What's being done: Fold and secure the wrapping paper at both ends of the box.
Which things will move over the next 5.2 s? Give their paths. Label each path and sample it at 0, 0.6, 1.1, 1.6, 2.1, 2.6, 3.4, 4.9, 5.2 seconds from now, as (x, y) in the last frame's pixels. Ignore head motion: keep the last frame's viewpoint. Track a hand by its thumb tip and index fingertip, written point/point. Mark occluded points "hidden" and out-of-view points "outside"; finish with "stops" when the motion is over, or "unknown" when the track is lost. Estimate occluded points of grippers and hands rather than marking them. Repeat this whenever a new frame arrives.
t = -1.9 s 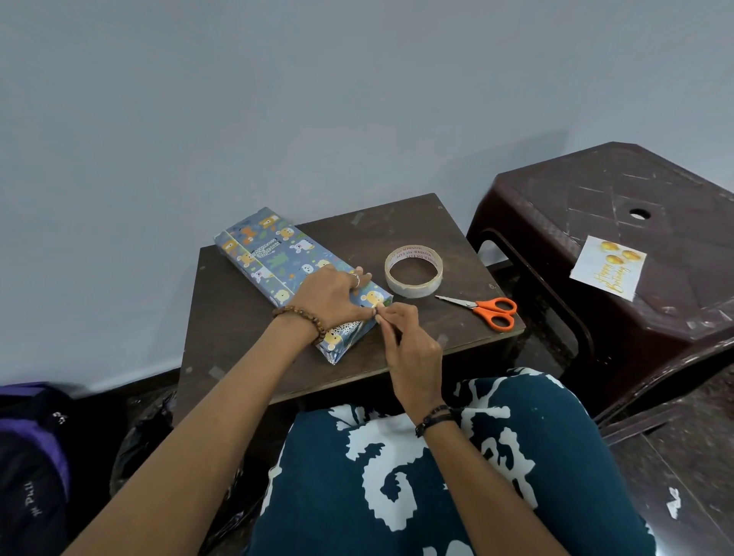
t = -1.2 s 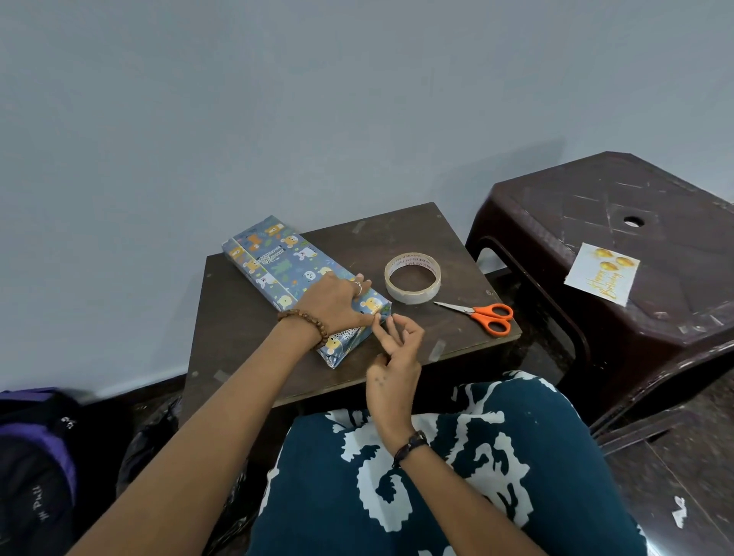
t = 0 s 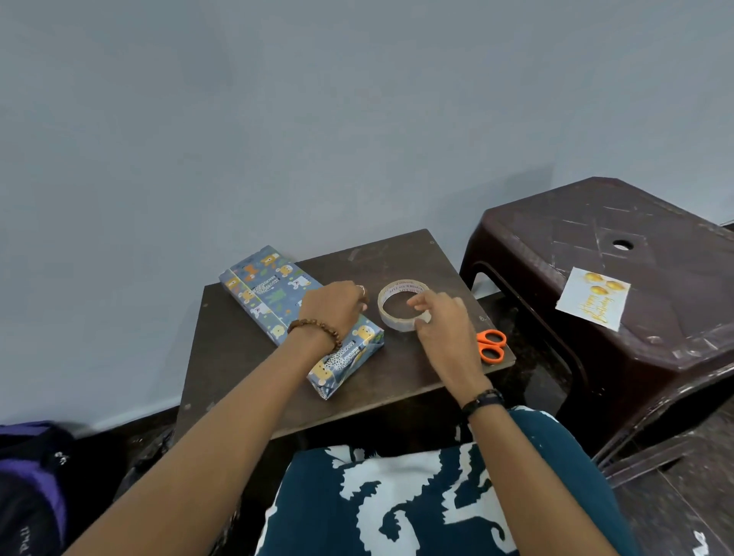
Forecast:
left hand: (360, 295)/(364, 296) (379, 306)/(382, 306) (378, 303)/(387, 305) (338, 332)/(324, 298) (336, 378)/(308, 346) (331, 379)/(307, 345) (327, 386)/(307, 345) (336, 373)/(307, 341) (312, 385)/(306, 342)
right hand: (423, 317)/(412, 296) (407, 326)/(405, 321) (409, 341)/(409, 342) (389, 339)/(390, 317) (380, 358)/(357, 355) (342, 373)/(341, 371) (330, 367)/(333, 370) (319, 368)/(314, 330) (359, 312)/(349, 311)

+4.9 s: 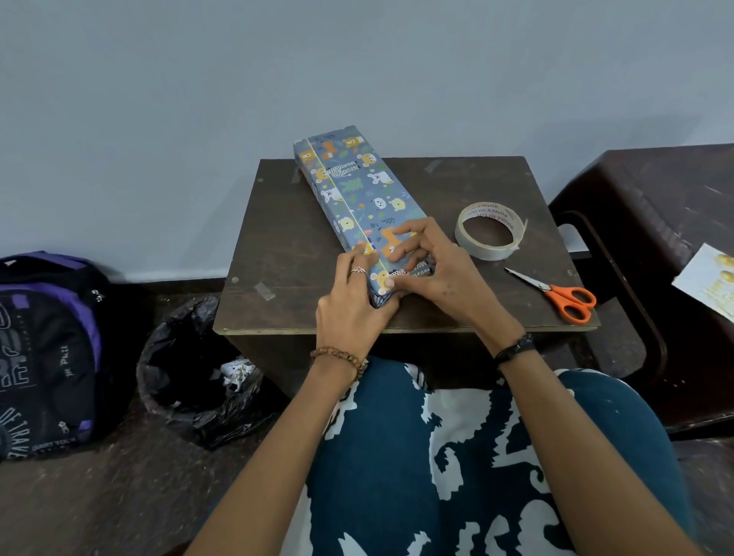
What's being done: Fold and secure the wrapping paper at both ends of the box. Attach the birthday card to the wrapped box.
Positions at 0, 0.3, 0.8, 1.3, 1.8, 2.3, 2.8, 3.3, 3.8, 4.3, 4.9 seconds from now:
box wrapped in blue animal-print paper: (361, 209) (372, 210) (386, 210) (385, 205) (370, 166) (437, 170) (451, 154) (358, 235) (343, 259) (370, 239) (374, 240)
roll of clear tape: (490, 230) (490, 230) (490, 230) (490, 230) (490, 230) (490, 230) (490, 230) (490, 230) (489, 213) (497, 200) (497, 200)
left hand: (400, 288)/(375, 246) (376, 293)/(378, 247) (387, 265)/(379, 251) (340, 149)/(373, 171) (356, 187)/(348, 167) (414, 94)/(448, 94) (410, 159)/(314, 125) (324, 240)/(276, 264) (317, 257)/(271, 283) (376, 247)/(292, 218) (352, 248)/(340, 225)
right hand: (387, 278)/(393, 235) (446, 229)/(435, 225) (431, 234)/(453, 244) (459, 264)/(508, 193) (510, 212)/(530, 168) (562, 177)/(535, 152) (560, 182)/(556, 172) (509, 217)/(512, 205) (501, 220)/(487, 213) (436, 236)/(423, 224) (406, 241)/(416, 229)

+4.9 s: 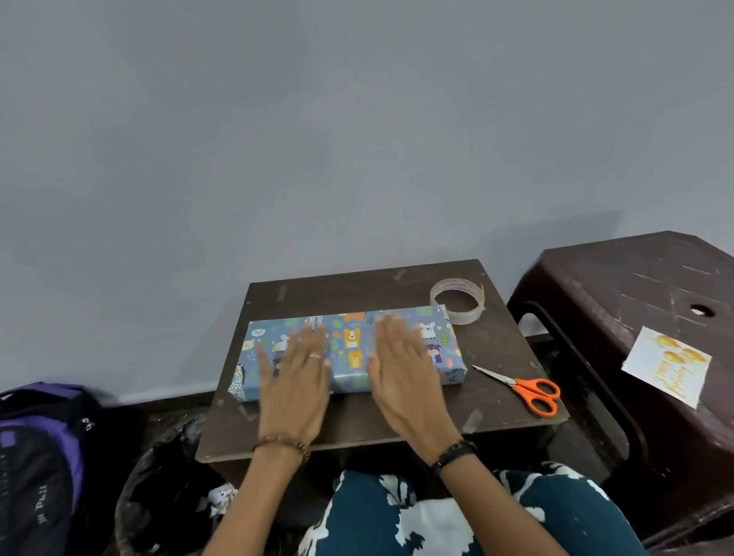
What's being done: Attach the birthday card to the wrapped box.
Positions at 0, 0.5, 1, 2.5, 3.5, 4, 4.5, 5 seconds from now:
white birthday card with gold balloons: (667, 366) (667, 366) (667, 366) (435, 324) (354, 295) (345, 340) stops
left hand: (325, 363)/(317, 339) (292, 348)/(275, 319) (355, 356)/(335, 320) (403, 301)/(409, 292) (342, 323)/(336, 296) (352, 367)/(332, 301) (439, 301)/(434, 276) (473, 312)/(464, 296)
right hand: (374, 351)/(385, 336) (407, 323)/(441, 296) (462, 359)/(463, 355) (473, 324)/(467, 317) (337, 326)/(346, 267) (338, 366)/(339, 295) (486, 282)/(497, 290) (492, 285)/(482, 300)

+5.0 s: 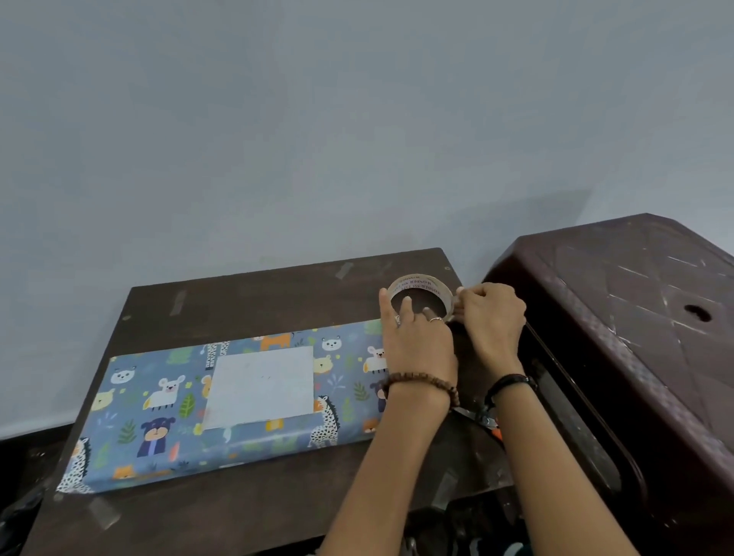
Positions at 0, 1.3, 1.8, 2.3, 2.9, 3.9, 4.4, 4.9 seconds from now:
white birthday card with gold balloons: (260, 386) (278, 381) (278, 381) (276, 380) (271, 383) (275, 358) (305, 364) (301, 388)
left hand: (440, 327)/(427, 302) (229, 387)/(195, 338) (230, 392)/(210, 342) (218, 390)/(255, 364) (229, 390)/(247, 384) (224, 339)/(226, 334) (278, 351)/(294, 348) (292, 405)/(305, 343)
right hand: (462, 286)/(450, 306) (260, 375)/(257, 377) (243, 378)/(237, 373) (255, 390)/(241, 385) (251, 381)/(251, 376) (262, 347)/(270, 334) (279, 372)/(280, 354) (287, 376)/(285, 361)

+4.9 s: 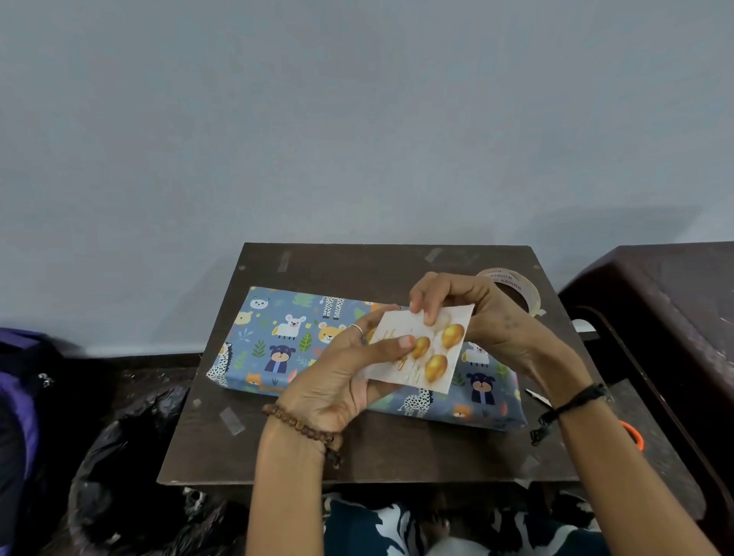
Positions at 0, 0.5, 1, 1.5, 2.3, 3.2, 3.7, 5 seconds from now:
box wrapped in blue animal-print paper: (369, 355) (369, 355) (366, 355) (369, 371) stops
white birthday card with gold balloons: (420, 347) (376, 326) (339, 331) (364, 336) (371, 346) (367, 353) (367, 353) (375, 354)
left hand: (430, 356)/(417, 311) (379, 328)/(355, 289) (347, 328)/(314, 303) (369, 331)/(338, 309) (365, 345)/(318, 315) (359, 353)/(322, 332) (357, 356)/(324, 330) (351, 361)/(320, 323)
right hand: (421, 333)/(428, 318) (431, 293)/(406, 275) (408, 357)/(405, 342) (374, 315)/(383, 294) (393, 334)/(414, 292) (389, 332)/(409, 287) (392, 331)/(411, 293) (405, 379)/(435, 321)

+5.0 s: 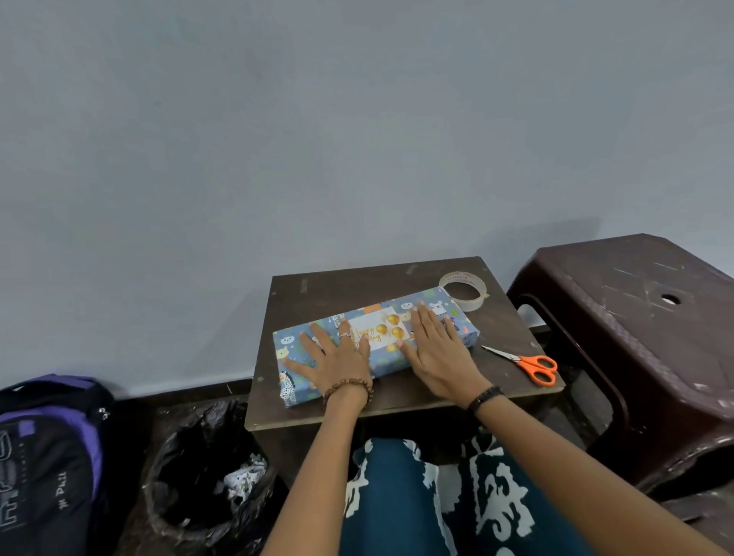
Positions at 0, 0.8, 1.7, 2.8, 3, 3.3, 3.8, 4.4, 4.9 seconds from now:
roll of clear tape: (462, 291) (462, 291) (462, 291) (462, 291) (462, 291) (462, 291) (462, 291) (462, 292) (556, 258)
white birthday card with gold balloons: (377, 330) (373, 328) (367, 330) (364, 329) (364, 330) (364, 329) (349, 336) stops
left hand: (362, 335)/(338, 316) (376, 339)/(341, 317) (376, 340)/(343, 318) (376, 344)/(334, 315) (377, 345)/(334, 314) (376, 344)/(344, 315) (426, 306)/(421, 312) (440, 278)/(431, 282) (544, 264)/(526, 244)
right hand: (398, 338)/(414, 306) (391, 341)/(382, 322) (388, 332)/(379, 326) (388, 335)/(377, 327) (387, 335)/(376, 326) (385, 340)/(377, 330) (433, 288)/(423, 294) (482, 280)/(490, 289) (579, 249)/(587, 263)

